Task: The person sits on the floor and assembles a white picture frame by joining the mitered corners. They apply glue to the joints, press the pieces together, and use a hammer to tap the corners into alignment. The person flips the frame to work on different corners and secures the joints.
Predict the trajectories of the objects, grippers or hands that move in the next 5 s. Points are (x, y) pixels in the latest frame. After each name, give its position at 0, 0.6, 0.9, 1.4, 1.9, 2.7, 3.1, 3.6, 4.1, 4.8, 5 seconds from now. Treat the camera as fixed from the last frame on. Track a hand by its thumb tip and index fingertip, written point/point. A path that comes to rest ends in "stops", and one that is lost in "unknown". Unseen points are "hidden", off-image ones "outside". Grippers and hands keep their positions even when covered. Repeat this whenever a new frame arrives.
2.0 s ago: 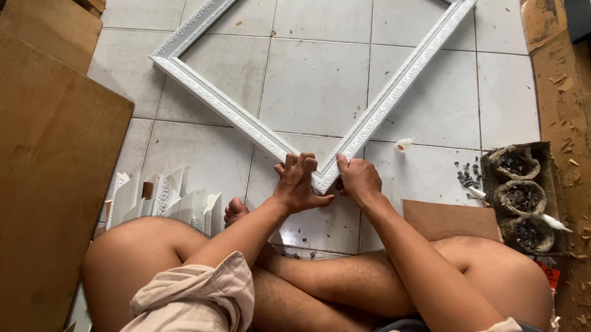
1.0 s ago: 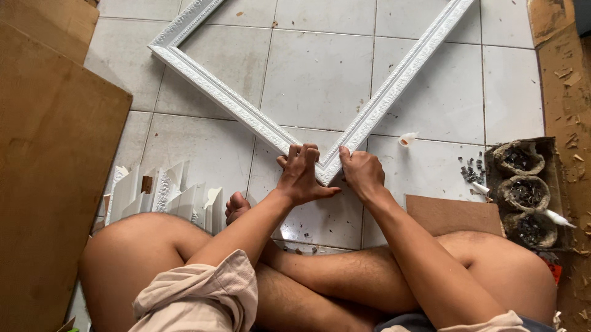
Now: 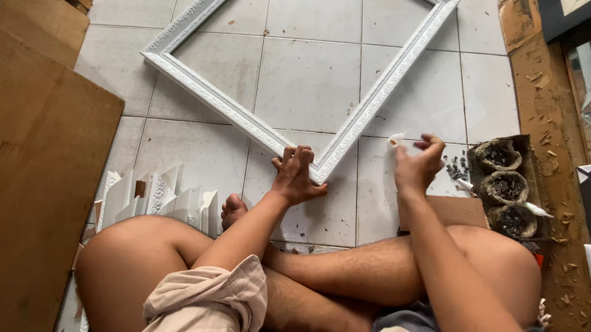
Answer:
small white glue bottle with orange label: (396, 140) (341, 155) (338, 158) (337, 158) (336, 160) (383, 133) (402, 133) stops
right hand: (410, 143)/(420, 140) (339, 161)/(338, 141) (339, 163)/(332, 154) (339, 163)/(332, 155) (337, 161)/(331, 155) (373, 142)/(376, 132) (397, 148)/(426, 137) (338, 143)/(348, 159) (337, 143)/(347, 159) (338, 139)/(346, 155) (335, 137)/(346, 154)

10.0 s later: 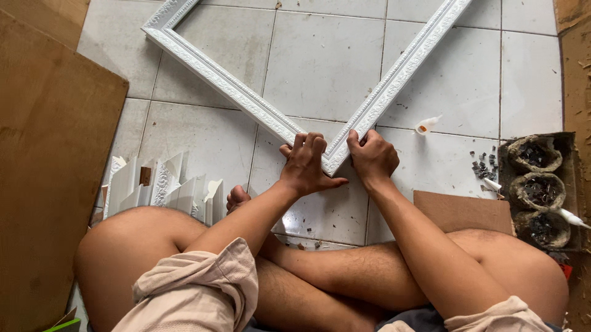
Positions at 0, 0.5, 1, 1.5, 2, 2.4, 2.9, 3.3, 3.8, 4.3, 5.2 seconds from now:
white ornate picture frame: (317, 13) (316, 14) (316, 11) (318, 6) (318, 6) (315, 4) (313, 3) outside outside (322, 10) (318, 6)
small white glue bottle with orange label: (426, 125) (426, 125) (426, 125) (426, 125) (425, 133) (341, 230) (341, 252) (313, 273) stops
left hand: (343, 183)/(323, 154) (342, 182)/(323, 155) (342, 184)/(322, 155) (342, 150)/(320, 129) (318, 191)/(310, 158) (317, 179)/(316, 148) (315, 186)/(315, 151) (315, 186)/(316, 151) (328, 180)/(313, 157) (325, 139)/(302, 118) (329, 143)/(309, 120)
right hand: (355, 130)/(360, 148) (353, 133)/(362, 150) (353, 131)/(362, 149) (410, 135)/(398, 144) (415, 131)/(420, 125) (336, 213)/(327, 200) (338, 212)/(331, 202) (379, 176)/(365, 170) (360, 141)/(352, 117) (285, 142)/(291, 121) (395, 127)/(420, 107)

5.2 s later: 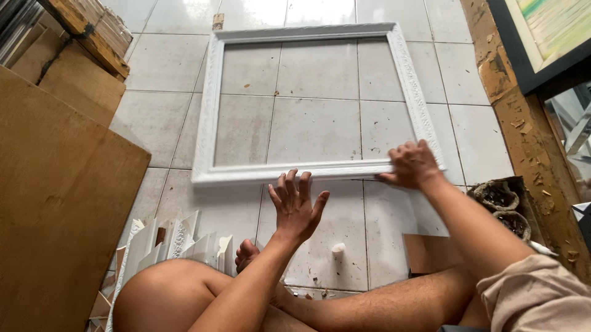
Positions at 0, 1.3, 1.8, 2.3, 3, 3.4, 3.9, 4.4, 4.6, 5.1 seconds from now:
small white glue bottle with orange label: (338, 250) (338, 250) (338, 250) (338, 250) (338, 250) (301, 297) (371, 224) (407, 200) stops
left hand: (327, 194)/(310, 176) (322, 191)/(306, 174) (326, 203)/(309, 181) (304, 202)/(285, 186) (294, 197)/(272, 190) (289, 195)/(267, 183) (290, 195)/(272, 183) (331, 240)/(323, 197) stops
right hand: (379, 179)/(397, 162) (340, 194)/(350, 174) (399, 148)/(403, 138) (384, 176)/(389, 188) (317, 251)/(340, 246) (311, 276)/(316, 265) (361, 228)/(361, 213) (396, 201)/(402, 193) (396, 205)/(406, 194) (350, 188)/(353, 203)

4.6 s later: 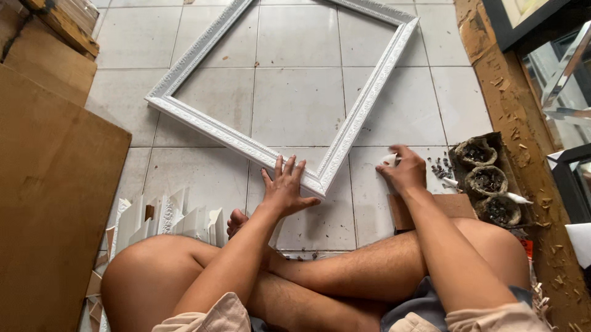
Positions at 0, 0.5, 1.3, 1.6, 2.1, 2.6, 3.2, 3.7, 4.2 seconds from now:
left hand: (317, 203)/(304, 163) (320, 207)/(306, 162) (322, 202)/(304, 167) (322, 202)/(304, 168) (326, 202)/(304, 167) (325, 203)/(306, 169) (324, 199)/(305, 169) stops
right hand: (380, 169)/(389, 157) (333, 153)/(338, 169) (323, 160)/(331, 178) (321, 166)/(332, 183) (322, 164)/(332, 180) (322, 165)/(332, 183) (325, 163)/(331, 180) (325, 163)/(332, 181) (325, 164)/(335, 185)

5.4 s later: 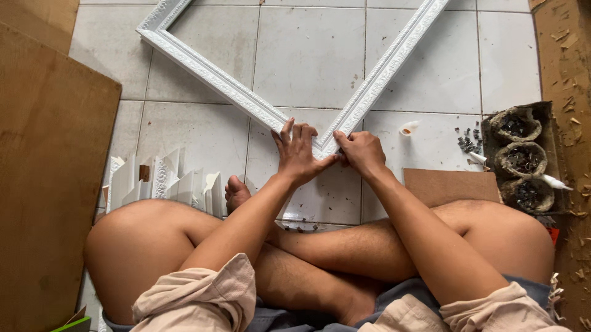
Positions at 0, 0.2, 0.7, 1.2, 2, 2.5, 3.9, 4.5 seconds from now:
small white glue bottle with orange label: (408, 128) (408, 128) (408, 128) (408, 128) (408, 128) (417, 125) (337, 168) (337, 168)
right hand: (335, 133)/(343, 155) (336, 133)/(341, 154) (336, 134)/(340, 152) (337, 135)/(337, 154) (347, 153)/(342, 167) (405, 124)/(412, 119) (333, 170)/(344, 175) (332, 168)/(346, 176)

